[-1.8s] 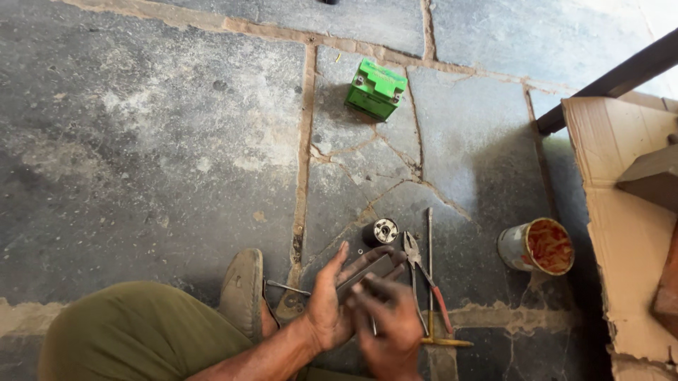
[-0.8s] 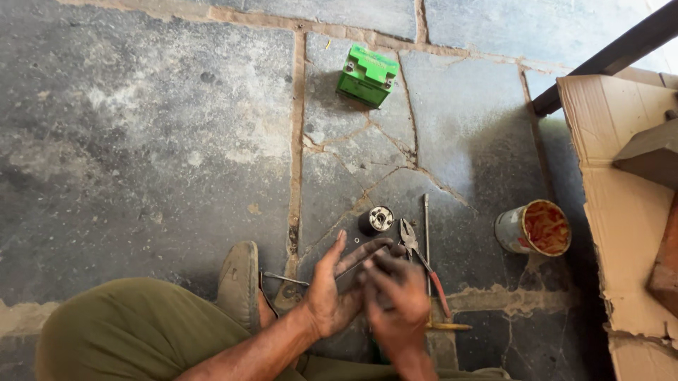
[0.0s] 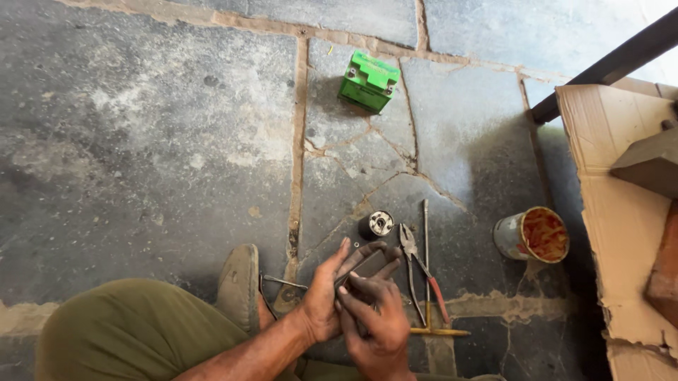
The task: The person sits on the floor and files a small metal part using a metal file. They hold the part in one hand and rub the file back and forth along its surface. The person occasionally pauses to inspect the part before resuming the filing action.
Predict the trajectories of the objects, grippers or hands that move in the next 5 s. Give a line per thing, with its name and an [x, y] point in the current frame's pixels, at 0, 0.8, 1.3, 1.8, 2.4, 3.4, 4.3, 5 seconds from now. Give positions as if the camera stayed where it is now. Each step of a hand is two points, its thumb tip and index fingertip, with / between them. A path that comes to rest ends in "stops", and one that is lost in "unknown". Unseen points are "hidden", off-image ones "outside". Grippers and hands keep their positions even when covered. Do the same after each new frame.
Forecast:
left hand: [343, 237]/[382, 246] [346, 241]/[382, 245] [353, 238]/[390, 244] [342, 242]/[383, 249] [345, 235]/[394, 245] [351, 239]/[395, 252] [345, 240]/[391, 253] [338, 232]/[391, 246]
right hand: [352, 299]/[350, 282] [356, 289]/[358, 271] [369, 284]/[373, 266] [354, 294]/[354, 277] [352, 296]/[354, 279] [372, 284]/[376, 269] [360, 290]/[364, 271] [350, 304]/[350, 288]

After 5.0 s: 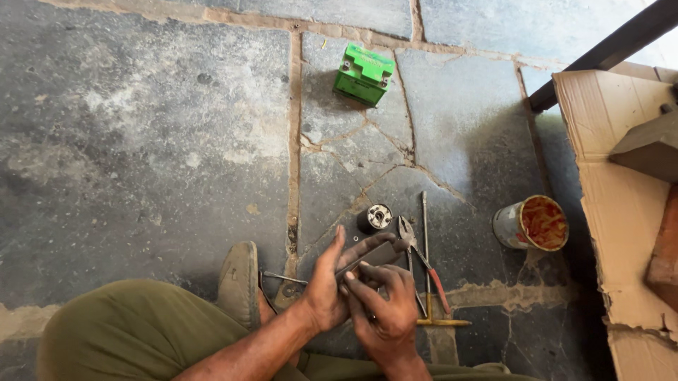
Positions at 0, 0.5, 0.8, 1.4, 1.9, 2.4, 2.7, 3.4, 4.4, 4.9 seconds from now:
flat dark gray file: [369, 261] [362, 262] [358, 267] [360, 271] [367, 266] [358, 266] [356, 262] [359, 265] [359, 276] [373, 261]
left hand: [335, 227]/[390, 240] [332, 228]/[385, 239] [329, 227]/[385, 241] [321, 227]/[387, 245] [319, 228]/[386, 246] [316, 221]/[383, 239] [310, 222]/[380, 239] [324, 223]/[384, 237] [344, 232]/[388, 242] [343, 232]/[390, 244]
right hand: [350, 298]/[350, 282] [359, 288]/[361, 267] [368, 282]/[370, 263] [374, 275]/[378, 259] [352, 289]/[350, 271] [372, 277]/[374, 260] [367, 280]/[370, 260] [372, 276]/[376, 262] [370, 277]/[374, 263] [355, 291]/[354, 275]

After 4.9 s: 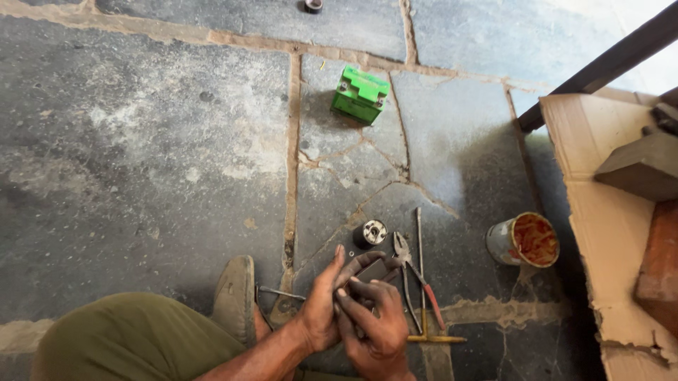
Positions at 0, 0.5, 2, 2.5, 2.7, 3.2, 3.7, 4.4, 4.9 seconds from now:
flat dark gray file: [367, 274] [353, 289] [360, 274] [353, 286] [348, 285] [354, 279] [350, 281] [352, 282] [355, 275]
left hand: [337, 246]/[383, 257] [337, 244]/[382, 254] [323, 243]/[377, 255] [331, 242]/[383, 259] [330, 242]/[380, 257] [331, 240]/[380, 255] [328, 242]/[378, 257] [327, 237]/[378, 252] [319, 235]/[375, 251]
right hand: [348, 304]/[347, 288] [364, 289]/[367, 273] [346, 303]/[349, 287] [359, 296]/[360, 278] [354, 296]/[356, 280] [354, 296]/[357, 279] [351, 297]/[354, 282] [363, 287]/[366, 272] [347, 305]/[344, 287]

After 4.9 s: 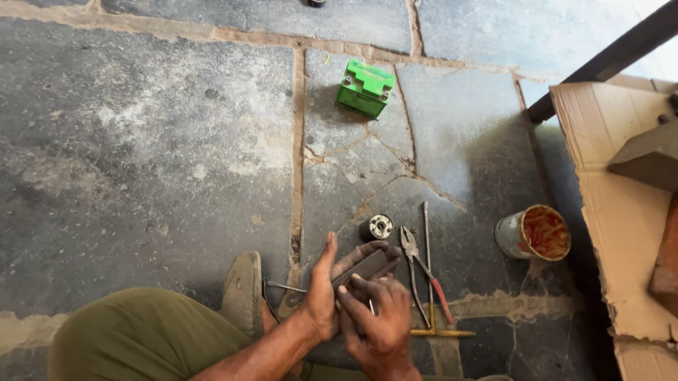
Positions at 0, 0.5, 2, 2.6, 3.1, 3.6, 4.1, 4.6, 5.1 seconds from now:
right hand: [354, 300]/[351, 282] [367, 286]/[371, 272] [353, 297]/[356, 280] [352, 300]/[353, 282] [365, 282]/[368, 270] [351, 299]/[354, 284] [367, 283]/[371, 269] [349, 299]/[349, 283] [370, 283]/[373, 269]

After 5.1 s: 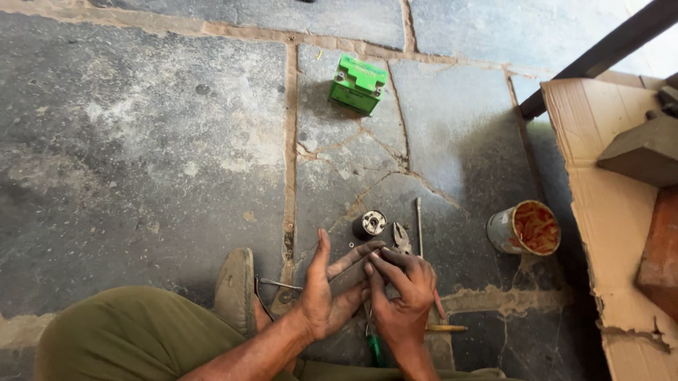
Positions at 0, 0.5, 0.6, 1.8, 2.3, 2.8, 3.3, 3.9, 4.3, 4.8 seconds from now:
flat dark gray file: [351, 276] [358, 264] [350, 264] [358, 266] [350, 276] [356, 264] [347, 277] [362, 266] [347, 276] [359, 264]
right hand: [363, 277]/[366, 263] [348, 291]/[345, 274] [351, 291]/[350, 272] [346, 287]/[345, 270] [363, 278]/[367, 265] [345, 289]/[348, 274] [360, 278]/[365, 263] [346, 290]/[348, 273] [358, 279]/[363, 264] [349, 286]/[351, 268]

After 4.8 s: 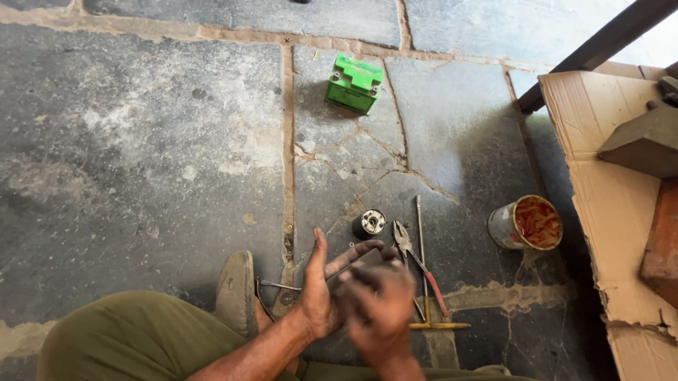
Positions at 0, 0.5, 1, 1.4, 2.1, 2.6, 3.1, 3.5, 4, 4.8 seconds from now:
flat dark gray file: [356, 266] [343, 278] [357, 263] [351, 276] [350, 275] [348, 262] stops
small copper part: hidden hidden hidden [377, 261] [378, 259] [375, 260] [366, 264] [344, 266] hidden hidden
left hand: [311, 229]/[378, 245] [310, 232]/[378, 251] [311, 224]/[377, 242] [315, 225]/[382, 245] [318, 229]/[379, 248] [303, 223]/[370, 235] [332, 226]/[369, 231] [311, 225]/[359, 234] [300, 227]/[359, 234] [298, 225]/[363, 238]
right hand: [347, 289]/[348, 270] [353, 288]/[353, 270] [339, 297]/[336, 277] [388, 264]/[377, 255] [412, 261]/[382, 253] [397, 264]/[380, 252] [363, 276]/[365, 254] [346, 284]/[348, 259] [347, 290]/[344, 263] [356, 284]/[358, 258]

